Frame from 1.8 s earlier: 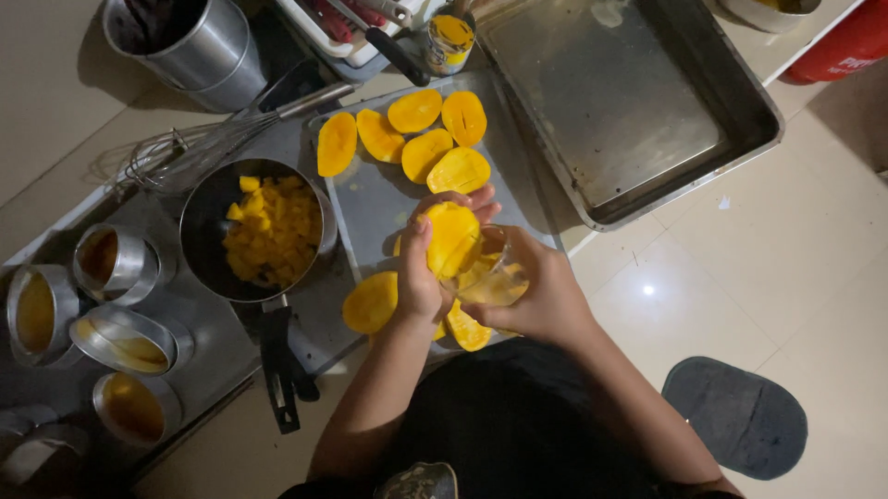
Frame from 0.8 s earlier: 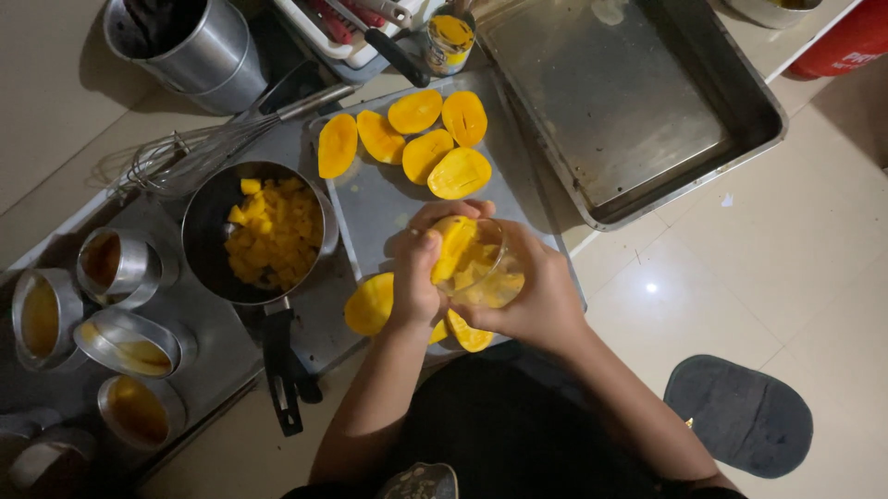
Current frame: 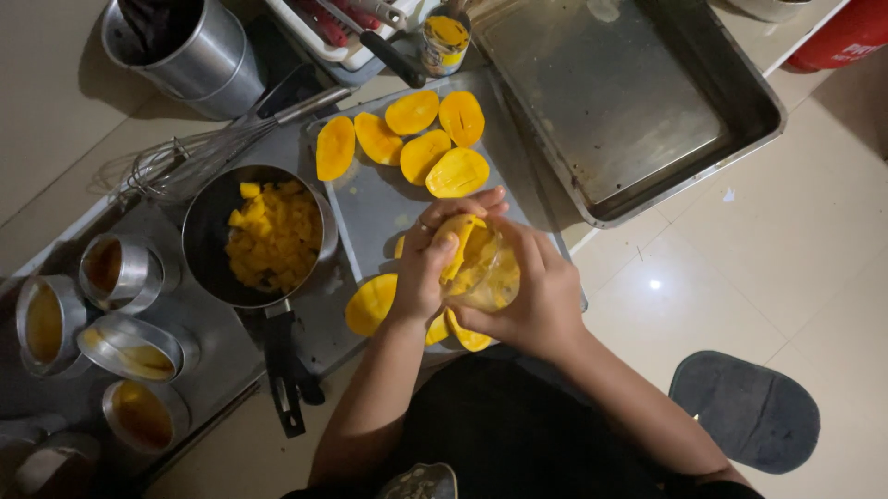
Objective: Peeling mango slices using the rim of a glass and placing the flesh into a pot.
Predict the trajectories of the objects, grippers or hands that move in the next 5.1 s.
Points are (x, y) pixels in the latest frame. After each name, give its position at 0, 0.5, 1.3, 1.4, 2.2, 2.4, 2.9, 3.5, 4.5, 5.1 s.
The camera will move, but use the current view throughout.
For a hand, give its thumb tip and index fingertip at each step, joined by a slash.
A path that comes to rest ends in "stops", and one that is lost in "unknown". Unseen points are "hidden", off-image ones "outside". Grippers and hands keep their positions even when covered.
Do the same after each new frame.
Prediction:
clear drinking glass: (484, 269) (482, 265) (488, 247) (487, 243) (487, 251) (488, 249) (501, 251) (507, 262) (495, 269) (500, 263)
mango half with skin: (458, 245) (463, 240) (464, 225) (467, 226) (451, 233) (452, 232) (455, 240) (477, 250) stops
left hand: (456, 237)/(481, 215) (462, 224)/(482, 208) (473, 191)/(478, 191) (465, 187)/(481, 192) (414, 199)/(468, 205) (411, 203)/(468, 204) (414, 220)/(484, 208) (443, 221)/(499, 201) (445, 218)/(492, 219) (451, 222)/(499, 209)
right hand: (455, 305)/(498, 224) (454, 291)/(494, 219) (473, 278)/(492, 197) (471, 276)/(493, 198) (460, 286)/(497, 208) (461, 285)/(497, 206) (462, 282)/(514, 207) (476, 294)/(518, 215) (470, 299)/(505, 224) (470, 296)/(507, 216)

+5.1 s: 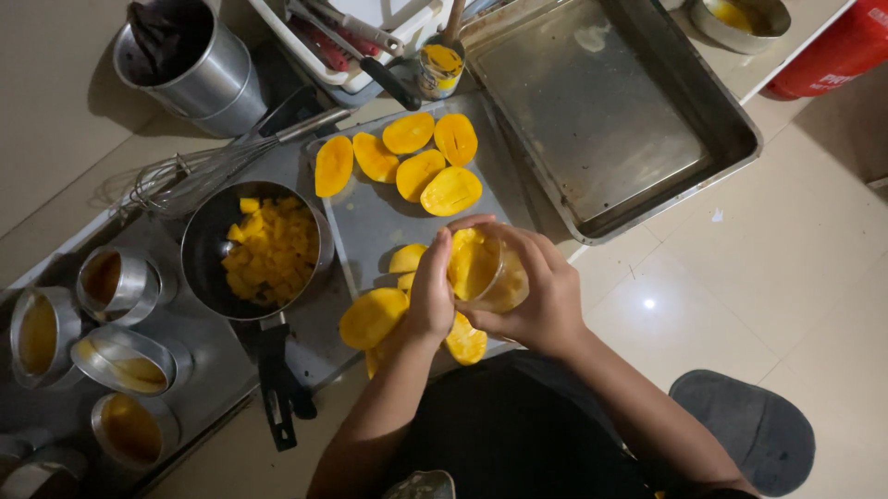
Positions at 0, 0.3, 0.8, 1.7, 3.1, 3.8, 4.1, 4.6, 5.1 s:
clear drinking glass: (491, 272) (492, 263) (498, 263) (506, 282) (513, 266) (508, 281) (500, 293) stops
mango half with skin: (465, 262) (458, 251) (466, 252) (476, 262) (459, 267) (452, 275) (439, 282) (433, 280) (442, 283)
left hand: (445, 234)/(490, 222) (428, 239)/(471, 219) (441, 250)/(464, 205) (467, 273)/(470, 240) (484, 270)/(493, 249) (458, 273)/(459, 273) (438, 274)/(443, 277) (439, 285)/(441, 281) (455, 289)/(468, 252)
right hand: (463, 304)/(497, 227) (464, 298)/(500, 219) (472, 295)/(503, 225) (488, 290)/(509, 238) (488, 283)/(525, 230) (489, 294)/(509, 239) (489, 302)/(497, 253) (495, 305)/(504, 242) (492, 312)/(509, 245)

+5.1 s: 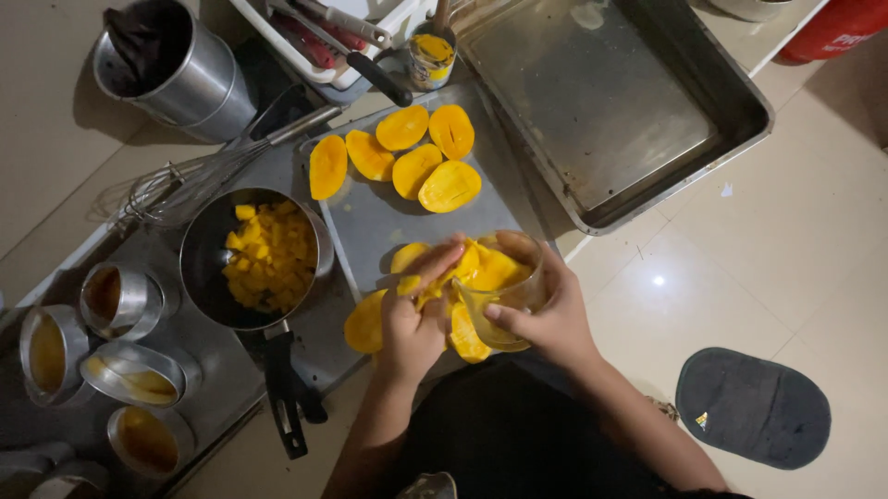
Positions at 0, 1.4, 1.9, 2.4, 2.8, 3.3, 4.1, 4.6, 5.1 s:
clear drinking glass: (501, 287) (509, 282) (544, 255) (648, 299) (667, 318) (673, 313) (657, 304) (658, 307) (645, 300)
mango half with skin: (436, 283) (453, 289) (437, 263) (447, 258) (454, 266) (455, 269) (485, 247) (479, 230) (479, 230)
speckled mango peel: (409, 258) (409, 258) (409, 258) (409, 258) (409, 258) (409, 258) (409, 258) (416, 257) (445, 248)
left hand: (450, 288)/(461, 250) (464, 279)/(472, 271) (436, 258)/(438, 238) (385, 237)/(440, 201) (425, 267)/(449, 199) (531, 252)/(530, 252) (483, 263)/(508, 242) (414, 286)/(409, 238) (422, 253)/(427, 234)
right hand: (489, 310)/(504, 239) (501, 280)/(505, 244) (543, 246)/(551, 215) (631, 331)/(671, 258) (632, 352)/(700, 280) (639, 342)/(704, 282) (626, 329)/(685, 268) (628, 328)/(689, 270) (616, 323)/(672, 268)

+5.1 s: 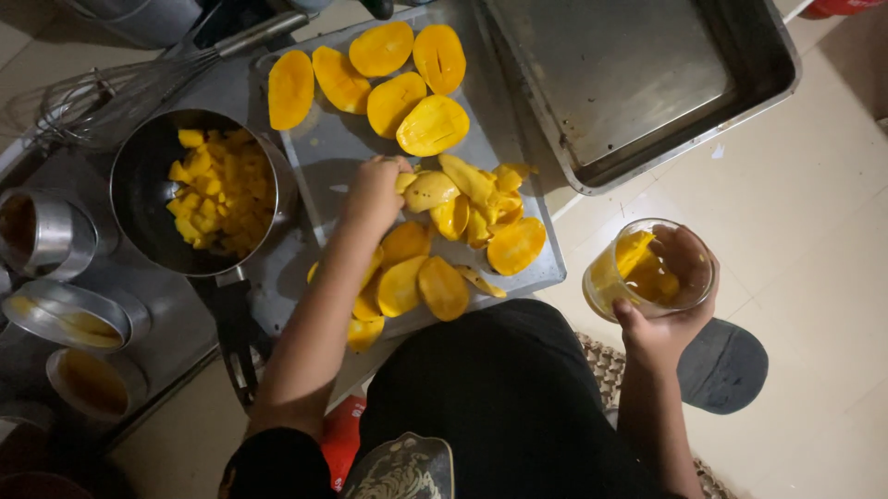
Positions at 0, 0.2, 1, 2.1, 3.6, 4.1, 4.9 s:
clear drinking glass: (648, 272) (651, 270) (544, 262) (192, 102) (250, 158) (490, 76) (696, 312)
mango half with skin: (433, 125) (433, 125) (433, 125) (433, 125) (433, 125) (433, 125) (446, 110)
speckled mango peel: (429, 191) (447, 185) (448, 177) stops
left hand: (399, 193)/(407, 171) (425, 184)/(437, 156) (358, 226)/(370, 197) (170, 320)/(156, 297) (228, 216)/(234, 206) (330, 162)/(343, 136) (435, 142)/(451, 89)
right hand: (616, 295)/(681, 237) (619, 294)/(685, 233) (510, 302)/(585, 226) (247, 147)/(208, 105) (285, 208)/(206, 120) (483, 104)/(493, 0) (698, 331)/(714, 271)

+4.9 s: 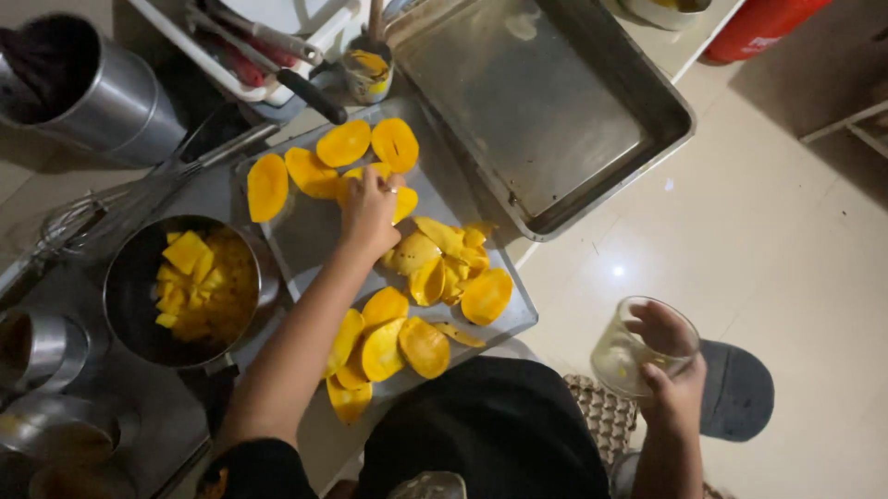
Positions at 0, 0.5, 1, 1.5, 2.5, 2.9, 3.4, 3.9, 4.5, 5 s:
clear drinking glass: (642, 347) (533, 308) (420, 312) (424, 303) (434, 299) (437, 297) (434, 291) (431, 273) (439, 290) (433, 295)
mango half with skin: (395, 204) (334, 251) (331, 243) (332, 247) (334, 255) (346, 260) (363, 264) (380, 266) (376, 267) (381, 280)
left hand: (394, 231)/(400, 186) (349, 235)/(334, 192) (292, 213)/(341, 175) (314, 228)/(347, 187) (311, 233)/(350, 194) (333, 239)/(365, 209) (355, 245)/(380, 211) (373, 254)/(392, 218) (348, 242)/(365, 203) (374, 269)/(385, 237)
right hand: (644, 365)/(652, 307) (582, 301)/(510, 261) (411, 365)/(418, 266) (409, 352)/(418, 259) (419, 351)/(436, 251) (421, 348)/(437, 251) (414, 334)/(432, 243) (407, 313)/(431, 224) (430, 335)/(435, 238) (411, 332)/(436, 226)

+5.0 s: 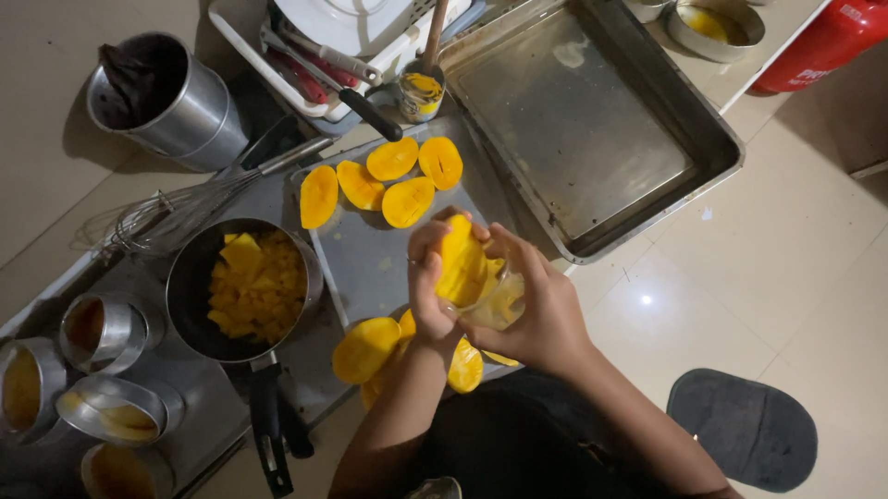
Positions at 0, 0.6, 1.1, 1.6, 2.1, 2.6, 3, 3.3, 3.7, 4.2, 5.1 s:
mango half with skin: (459, 262) (468, 262) (465, 264) (471, 270) (471, 270) (469, 269) (481, 280) (481, 279) (475, 282) (478, 266) (460, 276)
left hand: (437, 262)/(449, 233) (460, 241)/(463, 231) (436, 226)/(465, 235) (443, 231)/(470, 240) (457, 233)/(490, 222) (452, 231)/(474, 237) (473, 281)/(470, 243) (464, 281)/(465, 248) (488, 282)/(468, 243) (495, 273)/(487, 236) (485, 260)/(475, 253)
right hand: (466, 325)/(496, 226) (470, 320)/(496, 237) (467, 313)/(502, 228) (470, 319)/(503, 238) (482, 315)/(493, 230) (475, 313)/(490, 230) (484, 322)/(510, 242) (486, 326)/(512, 243) (485, 315)/(514, 243) (491, 306)/(511, 239) (475, 322)/(501, 236)

